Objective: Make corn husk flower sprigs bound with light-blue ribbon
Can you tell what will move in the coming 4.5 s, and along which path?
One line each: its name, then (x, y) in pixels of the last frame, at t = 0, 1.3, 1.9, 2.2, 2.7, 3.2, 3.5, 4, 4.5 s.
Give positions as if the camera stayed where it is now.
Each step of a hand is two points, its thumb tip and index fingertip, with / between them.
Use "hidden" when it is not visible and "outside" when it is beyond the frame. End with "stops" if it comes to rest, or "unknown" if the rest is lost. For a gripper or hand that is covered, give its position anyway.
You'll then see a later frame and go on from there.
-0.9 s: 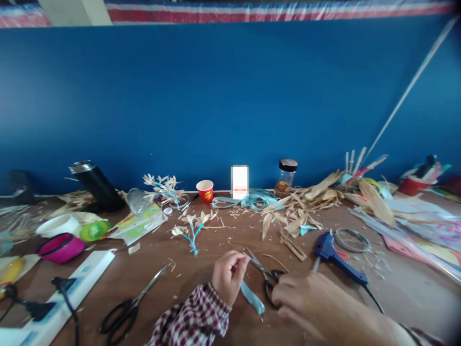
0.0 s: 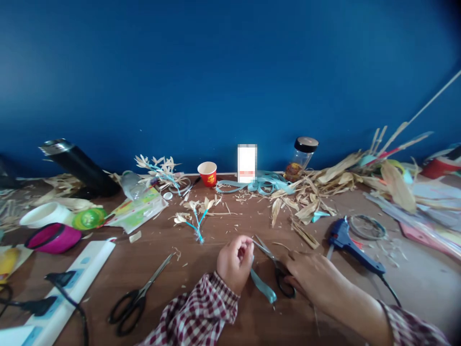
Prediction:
three-flower corn husk sprig with blue stems: (198, 220) (198, 220) (198, 220) (198, 220) (198, 220) (194, 219) (245, 209) (292, 209) (254, 219)
short light-blue ribbon strip: (263, 286) (250, 257) (252, 245) (254, 244) (246, 247) (238, 249) (233, 250) (239, 252) (241, 261)
left hand: (252, 245)/(251, 243) (250, 242)/(243, 227) (241, 233)/(242, 234) (232, 229)/(237, 236) (249, 265)/(257, 277) (252, 273)/(260, 282) (242, 242)/(248, 242) (247, 243)/(247, 246) (242, 237)/(245, 232)
right hand: (293, 270)/(286, 270) (252, 257)/(251, 243) (262, 246)/(262, 250) (270, 242)/(271, 246) (222, 226)/(222, 230) (204, 232)/(207, 234) (235, 223)/(238, 228) (269, 224)/(267, 231) (256, 242)/(263, 249)

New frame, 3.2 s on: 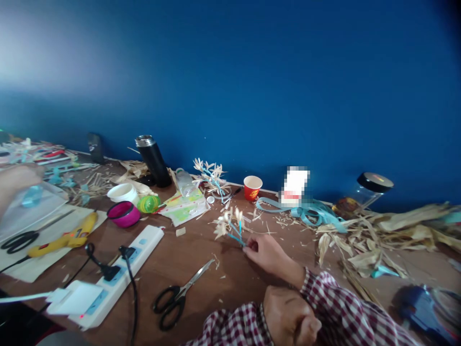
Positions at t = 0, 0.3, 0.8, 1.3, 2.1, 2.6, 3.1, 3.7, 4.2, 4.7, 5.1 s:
three-flower corn husk sprig with blue stems: (236, 231) (301, 239) (359, 255) (307, 251) (289, 258) (308, 279) (308, 279) (298, 270) (304, 270) (310, 268) (299, 261)
short light-blue ribbon strip: (289, 281) (283, 281) (285, 284) (289, 296) (288, 305) (291, 302) (291, 304) (296, 311) (295, 315) (295, 315) (298, 307)
left hand: (315, 319)/(317, 333) (294, 275)/(299, 276) (295, 276)/(292, 280) (292, 268)/(293, 263) (296, 272)/(293, 269) (304, 293)/(310, 297) (306, 295)/(309, 301) (308, 285)/(300, 284) (308, 280)/(301, 276) (315, 288)/(306, 288) (309, 283)/(302, 289)
right hand: (247, 248)/(249, 251) (293, 251)/(294, 258) (333, 265)/(326, 273) (312, 280)/(320, 293) (301, 287)/(302, 287) (333, 281)/(330, 276) (331, 283)/(332, 289) (336, 277)/(333, 277) (326, 271)/(322, 278) (333, 268)/(330, 274) (312, 278)/(308, 279)

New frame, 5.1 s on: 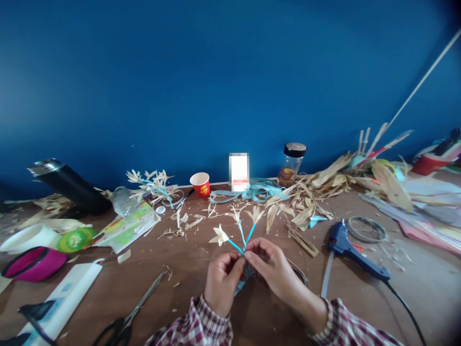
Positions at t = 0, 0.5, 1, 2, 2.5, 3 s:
three-flower corn husk sprig with blue stems: (242, 240) (235, 237) (220, 223) (222, 224) (246, 238) (249, 239)
short light-blue ribbon strip: (241, 284) (238, 281) (229, 279) (257, 241) stops
left hand: (247, 257)/(246, 264) (241, 252)/(240, 258) (225, 242)/(226, 240) (226, 240)/(226, 242) (243, 256)/(245, 258) (248, 261)/(248, 263)
right hand: (246, 252)/(247, 253) (249, 249)/(250, 257) (248, 257)/(243, 253) (268, 229)/(267, 229) (258, 240)/(253, 241) (258, 240)/(256, 247)

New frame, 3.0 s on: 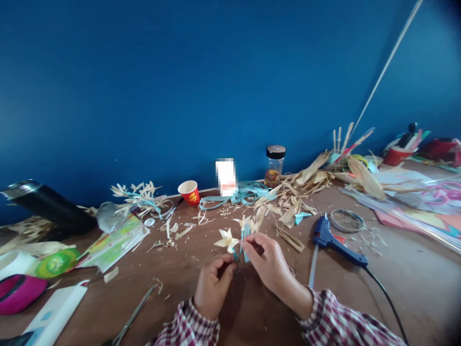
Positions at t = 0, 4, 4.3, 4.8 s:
three-flower corn husk sprig with blue stems: (237, 242) (219, 240) (218, 237) (212, 239)
left hand: (237, 263)/(238, 266) (230, 255)/(228, 254) (225, 255)/(225, 253) (219, 253)/(219, 252)

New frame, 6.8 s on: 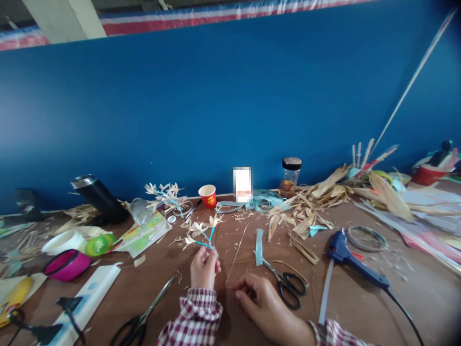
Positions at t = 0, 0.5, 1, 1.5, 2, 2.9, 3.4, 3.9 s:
short light-blue ribbon strip: (259, 246) (259, 246) (238, 245) (240, 261) (238, 257) (216, 250) stops
left hand: (218, 248)/(215, 247) (206, 248)/(191, 237) (239, 258)/(242, 251) (236, 258)/(239, 255) (235, 255)/(240, 253) (231, 253)/(235, 251) (222, 253)/(227, 246) (223, 252)/(228, 244)
right hand: (240, 294)/(234, 296) (240, 295)/(235, 299) (239, 292)/(238, 300) (248, 269)/(246, 276) (239, 297)/(232, 296) (236, 299)/(230, 300) (236, 298)/(230, 297) (238, 299)/(233, 295)

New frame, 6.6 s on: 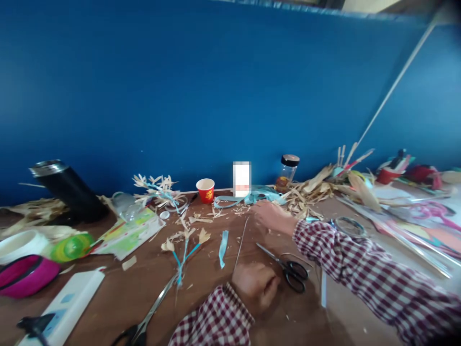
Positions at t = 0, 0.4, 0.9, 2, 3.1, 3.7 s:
small corn husk piece: hidden hidden hidden hidden (261, 248) (253, 244)
left hand: (276, 280)/(273, 285) (277, 280)/(274, 284) (278, 282)/(273, 280) (278, 280)/(272, 280) (261, 251)/(259, 251) (256, 250)/(256, 243)
right hand: (255, 216)/(253, 214) (272, 201)/(274, 203) (223, 200)/(221, 195) (220, 192)/(220, 192) (261, 255)/(261, 236) (263, 246)/(258, 246)

